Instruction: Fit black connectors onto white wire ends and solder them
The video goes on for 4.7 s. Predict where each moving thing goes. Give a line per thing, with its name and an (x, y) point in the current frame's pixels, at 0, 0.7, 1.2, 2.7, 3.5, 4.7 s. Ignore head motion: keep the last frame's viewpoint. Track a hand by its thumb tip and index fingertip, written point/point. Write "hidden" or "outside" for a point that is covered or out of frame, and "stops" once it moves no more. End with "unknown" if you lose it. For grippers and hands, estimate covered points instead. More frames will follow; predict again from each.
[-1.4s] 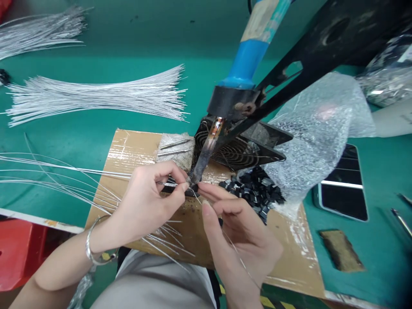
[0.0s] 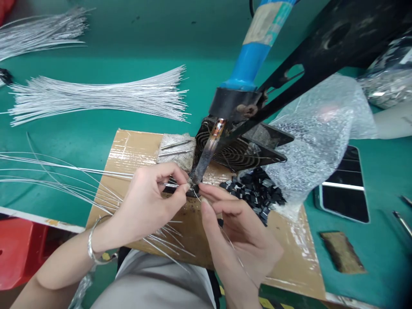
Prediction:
thin solder wire: (229, 239) (226, 237) (226, 237) (225, 235) (224, 234) (223, 232)

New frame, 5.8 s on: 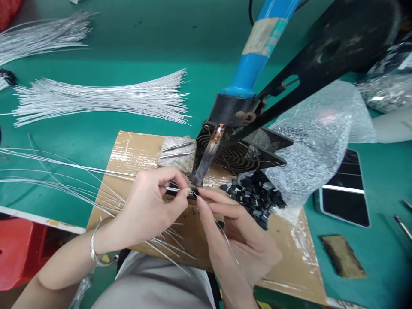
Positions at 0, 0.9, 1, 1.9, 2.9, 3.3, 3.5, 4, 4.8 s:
thin solder wire: (223, 233) (222, 231) (222, 231) (224, 234) (281, 242) (277, 240) (275, 238) (272, 236) (229, 243)
pair of white wires: (97, 171) (95, 171) (95, 171) (95, 176) (95, 178) stops
small black connector: (194, 193) (194, 193) (194, 192) (192, 198) (178, 219) stops
left hand: (186, 190)/(187, 197) (187, 189)/(187, 196) (187, 189)/(187, 196) (178, 190)/(174, 195) (146, 220)/(152, 225) (151, 218)/(157, 221) (155, 218)/(162, 221) (154, 212)/(161, 212) (160, 213)/(170, 215)
right hand: (199, 206)/(201, 209) (199, 204)/(200, 207) (199, 204)/(201, 207) (202, 206)/(205, 210) (304, 233)/(264, 236) (294, 232)/(259, 235) (288, 228)/(255, 232) (282, 228)/(251, 233) (193, 214)/(193, 236)

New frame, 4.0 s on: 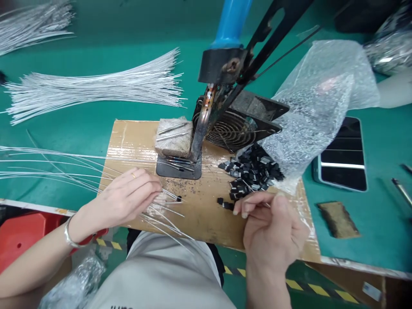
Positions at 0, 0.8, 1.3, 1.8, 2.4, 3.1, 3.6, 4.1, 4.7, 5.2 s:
thin solder wire: (269, 203) (226, 212) (227, 212) (216, 223) (258, 216) (256, 223) (242, 250) (227, 284) (215, 272) (249, 208)
pair of white wires: (90, 184) (92, 181) (93, 163) (95, 163) (95, 164) (95, 162) (97, 163) (94, 163) (87, 161) (91, 167)
left hand: (155, 193)/(162, 192) (161, 192)/(170, 194) (163, 202)/(175, 200) (174, 197)/(181, 201) (174, 186)/(175, 195) (176, 182)/(173, 190) (175, 180)/(174, 185) (172, 181)/(171, 187) (164, 187)/(166, 194) (172, 187)/(170, 193)
right hand: (278, 195)/(249, 204) (191, 190)/(193, 210) (193, 187)/(189, 210) (184, 195)/(187, 212) (221, 164)/(222, 164) (219, 169)/(222, 168) (143, 245)/(154, 243) (161, 226)/(159, 236) (177, 220)/(176, 201) (265, 196)/(224, 200)

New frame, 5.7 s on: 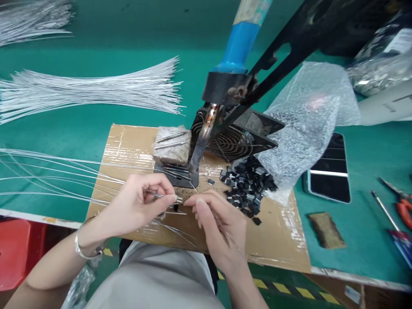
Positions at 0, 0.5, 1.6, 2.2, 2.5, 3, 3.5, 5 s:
thin solder wire: (207, 210) (252, 218) (233, 219) (224, 219) (224, 219) (224, 219) (223, 221) (223, 209)
pair of white wires: (90, 173) (93, 171) (92, 172) (94, 171) (95, 170) (95, 171) (97, 171) (98, 163)
small black connector: hidden (223, 174) (195, 195) (187, 195) (187, 195) (189, 195) (190, 195) (192, 177)
left hand: (176, 197)/(170, 206) (176, 196)/(173, 202) (178, 192)/(176, 199) (181, 192)/(180, 200) (183, 191)/(181, 200) (183, 193)/(182, 201) (185, 192)/(183, 199) (184, 176)/(183, 181)
right hand: (198, 199)/(187, 208) (223, 183)/(219, 182) (197, 189)/(196, 193) (189, 191)/(188, 193) (190, 190)/(187, 193) (191, 190)/(189, 193) (199, 191)/(190, 190) (210, 188)/(214, 205)

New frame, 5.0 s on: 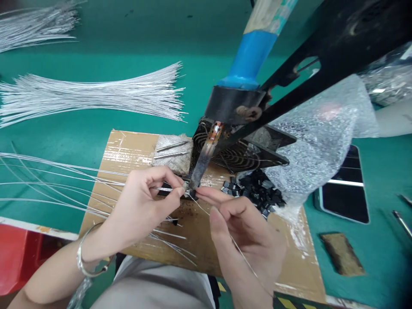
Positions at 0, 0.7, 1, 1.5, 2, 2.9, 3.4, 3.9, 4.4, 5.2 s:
thin solder wire: (227, 232) (229, 234) (231, 236) (231, 236) (225, 236) (225, 236) (225, 237) stops
right hand: (212, 205)/(216, 226) (212, 205)/(215, 224) (213, 206)/(215, 225) (214, 204)/(215, 224) (210, 206)/(212, 226) (208, 205)/(212, 225) (208, 207)/(211, 226) (206, 206)/(211, 225) (205, 207)/(210, 225) (204, 209)/(208, 224)

